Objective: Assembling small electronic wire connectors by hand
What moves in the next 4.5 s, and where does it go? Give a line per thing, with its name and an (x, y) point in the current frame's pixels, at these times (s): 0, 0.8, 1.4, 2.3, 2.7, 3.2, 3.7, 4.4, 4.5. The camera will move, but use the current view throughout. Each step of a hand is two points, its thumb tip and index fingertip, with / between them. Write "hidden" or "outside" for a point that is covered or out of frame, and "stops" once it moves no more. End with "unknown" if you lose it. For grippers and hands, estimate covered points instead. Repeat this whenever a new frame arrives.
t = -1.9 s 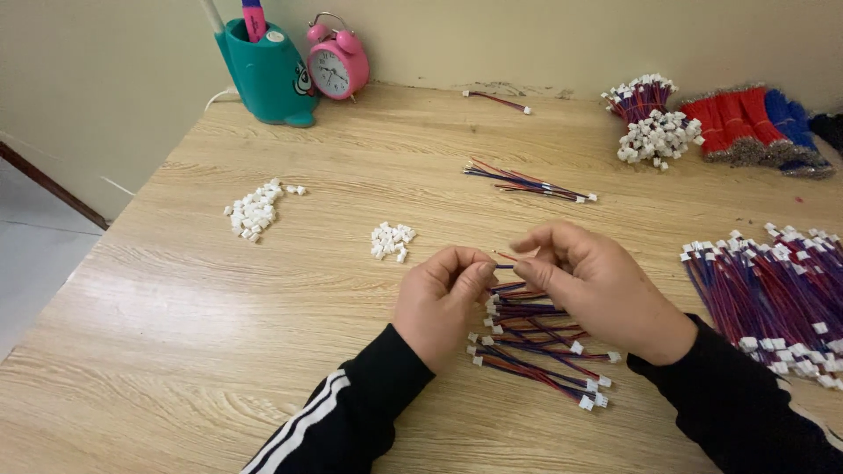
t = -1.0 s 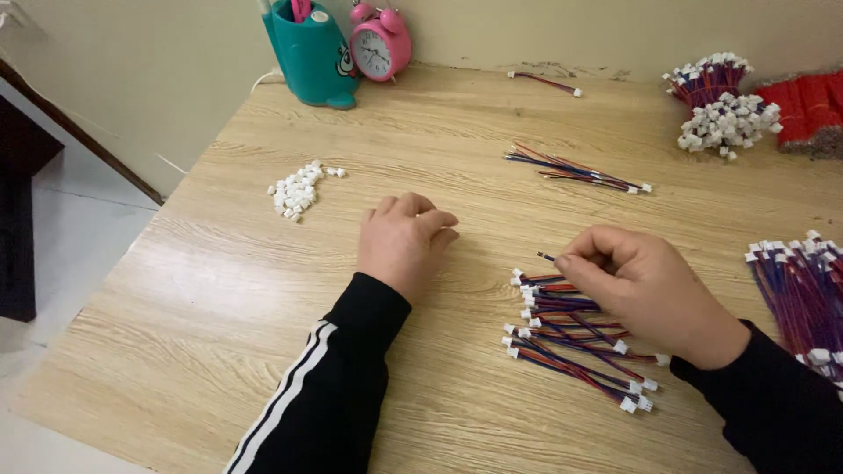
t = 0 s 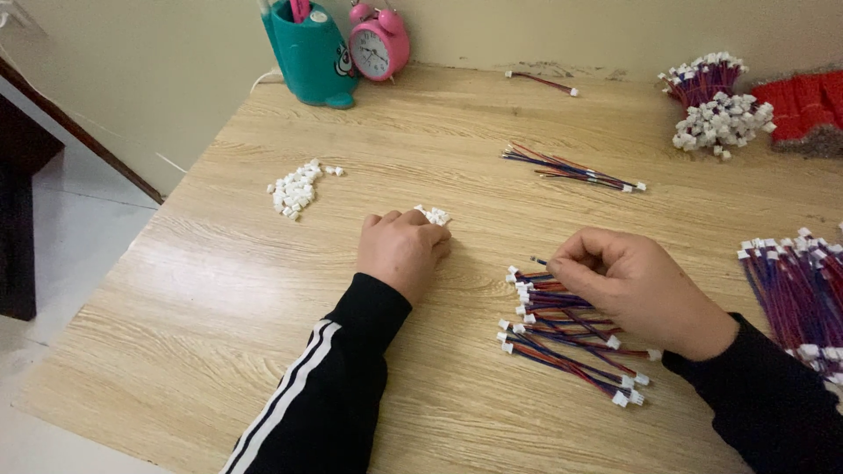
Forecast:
red and blue wire lead: (548, 263) (615, 296) (661, 346) (575, 274) (561, 268) stops
small white connector housing: hidden hidden hidden (543, 254) (536, 262) (538, 267) (540, 269) stops
left hand: (444, 244)/(433, 252) (430, 233)/(435, 236) (496, 318)/(505, 279) (534, 250)/(549, 242) (527, 262)/(536, 255) (529, 264)/(539, 258) (531, 267)/(542, 260) stops
right hand: (552, 265)/(556, 281) (621, 301)/(628, 317) (674, 358)/(666, 370) (584, 278)/(593, 296) (568, 273)/(575, 290) (570, 277)/(580, 292) (569, 277)/(577, 290) (576, 281)/(583, 292) (574, 284)/(581, 295)

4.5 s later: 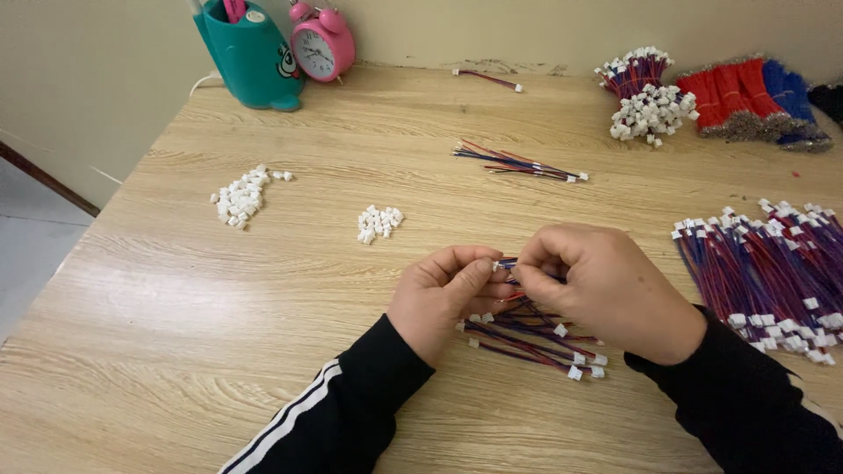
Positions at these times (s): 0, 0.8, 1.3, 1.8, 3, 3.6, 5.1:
right hand: (525, 274)/(532, 284) (518, 270)/(519, 275) (516, 268)/(514, 274) (515, 263)/(516, 274) (513, 276)/(506, 266) (509, 262)/(505, 261) (514, 274)/(516, 277)

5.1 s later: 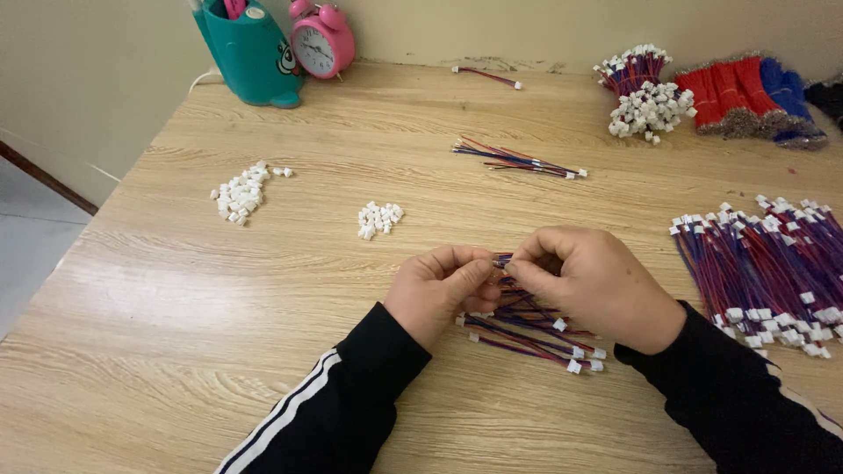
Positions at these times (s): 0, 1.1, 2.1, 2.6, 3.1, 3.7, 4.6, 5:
red and blue wire lead: (507, 265) (508, 266) (508, 268) (507, 270) (504, 268) (520, 257) (528, 248) (527, 244)
small white connector housing: (495, 263) (487, 263) (492, 266) (492, 269) (491, 266) (508, 255) (520, 247) (510, 239)
left hand: (489, 264)/(493, 263) (480, 261)/(489, 257) (485, 265)/(493, 258) (484, 267)/(491, 260) (483, 264)/(489, 260) (500, 252)/(504, 248) (512, 247)/(517, 244) (504, 239)/(511, 236)
right hand: (513, 269)/(515, 272) (515, 268)/(516, 273) (514, 272)/(516, 280) (513, 268)/(514, 278) (509, 266)/(510, 277) (530, 258)/(530, 271) (535, 252)/(534, 262) (533, 242)/(525, 242)

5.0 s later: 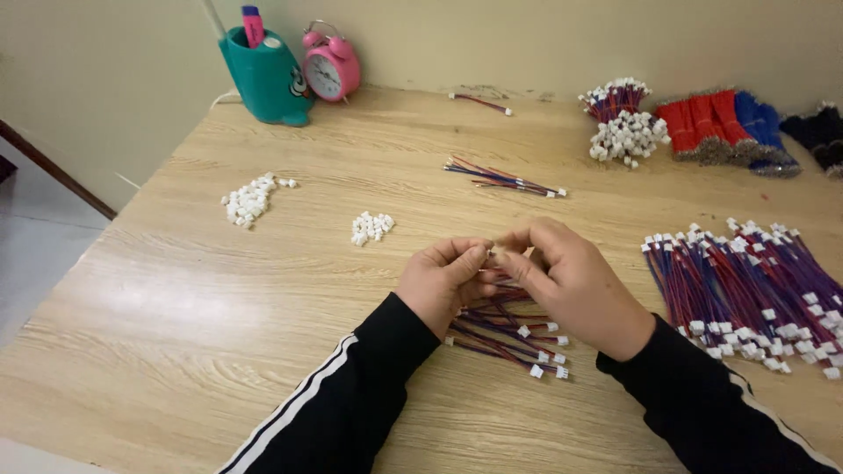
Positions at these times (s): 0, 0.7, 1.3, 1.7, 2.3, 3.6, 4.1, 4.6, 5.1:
red and blue wire lead: hidden hidden hidden hidden (524, 184) (528, 262) (524, 252) (512, 247) (510, 249)
left hand: (483, 250)/(491, 248) (483, 252)/(490, 251) (487, 257)/(494, 254) (490, 257)/(492, 252) (484, 261)/(485, 252) (506, 273)/(509, 269) (488, 260)/(489, 268) (480, 247)/(489, 247) (486, 251)/(490, 254)
right hand: (502, 250)/(496, 250) (504, 263)/(511, 265) (504, 259)/(512, 271) (513, 248)/(512, 252) (560, 196)/(561, 192) (541, 262)/(524, 251) (531, 251)/(529, 231) (525, 248)/(522, 256) (524, 244)/(511, 248)

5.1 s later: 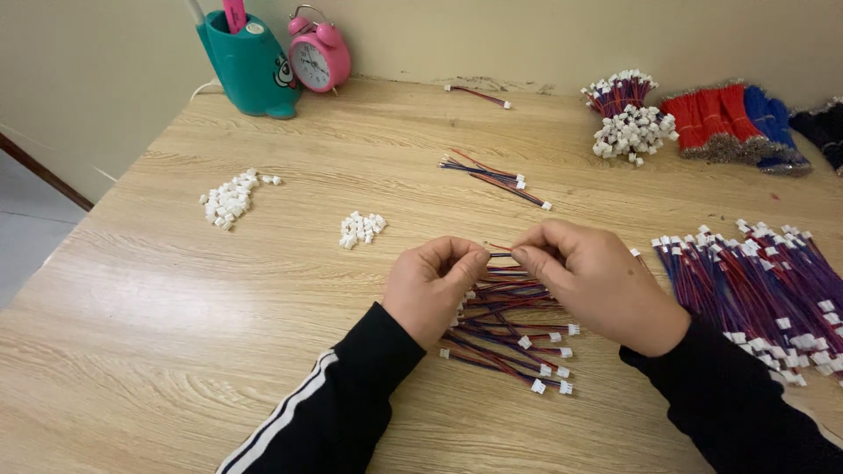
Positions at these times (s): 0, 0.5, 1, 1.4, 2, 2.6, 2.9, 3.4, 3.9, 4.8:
red and blue wire lead: (508, 253) (503, 258) (505, 259) (504, 262) (502, 265) stops
left hand: (483, 254)/(486, 258) (486, 261)/(487, 266) (391, 232)/(388, 219) (416, 241)/(414, 226) (424, 250)/(427, 246) (433, 239)/(426, 253) (474, 266)/(478, 251) (487, 272)/(485, 266) (483, 269)/(483, 271) (473, 259)/(480, 254)
right hand: (524, 248)/(510, 252) (512, 259)/(513, 269) (512, 261)/(517, 276) (510, 262)/(519, 280) (508, 266)/(515, 282) (506, 269)/(511, 283) stops

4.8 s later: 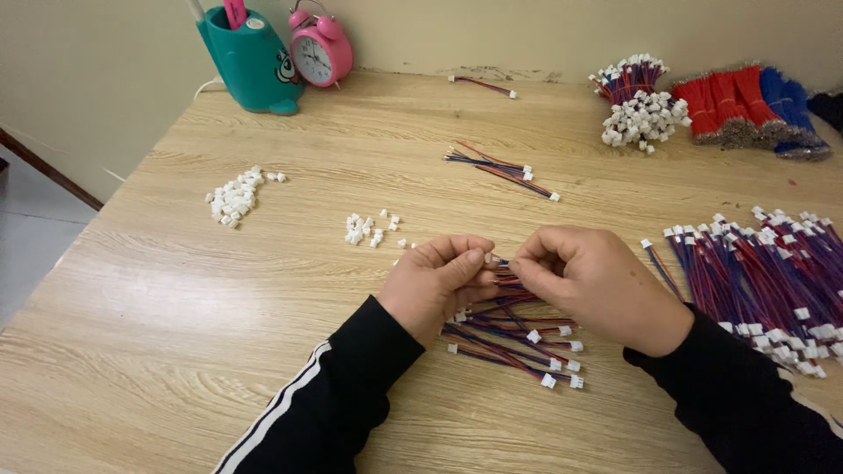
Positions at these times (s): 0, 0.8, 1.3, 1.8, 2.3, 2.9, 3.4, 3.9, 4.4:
red and blue wire lead: (519, 182) (519, 182) (519, 182) (519, 182) (519, 182) (519, 182) (516, 180) (528, 192) (525, 200)
left hand: (481, 254)/(488, 248) (489, 261)/(494, 255) (480, 250)/(487, 244) (482, 255)/(486, 247) (482, 256)/(489, 248) (489, 256)/(492, 250) (483, 261)/(491, 250) (478, 259)/(486, 246) (475, 249)/(482, 232)
right hand: (515, 268)/(519, 275) (513, 270)/(517, 279) (497, 266)/(493, 259) (522, 267)/(522, 271) (522, 266)/(525, 270) (512, 265)/(517, 267) (543, 191)/(546, 181) (569, 194)/(577, 199) (557, 220)/(568, 216)

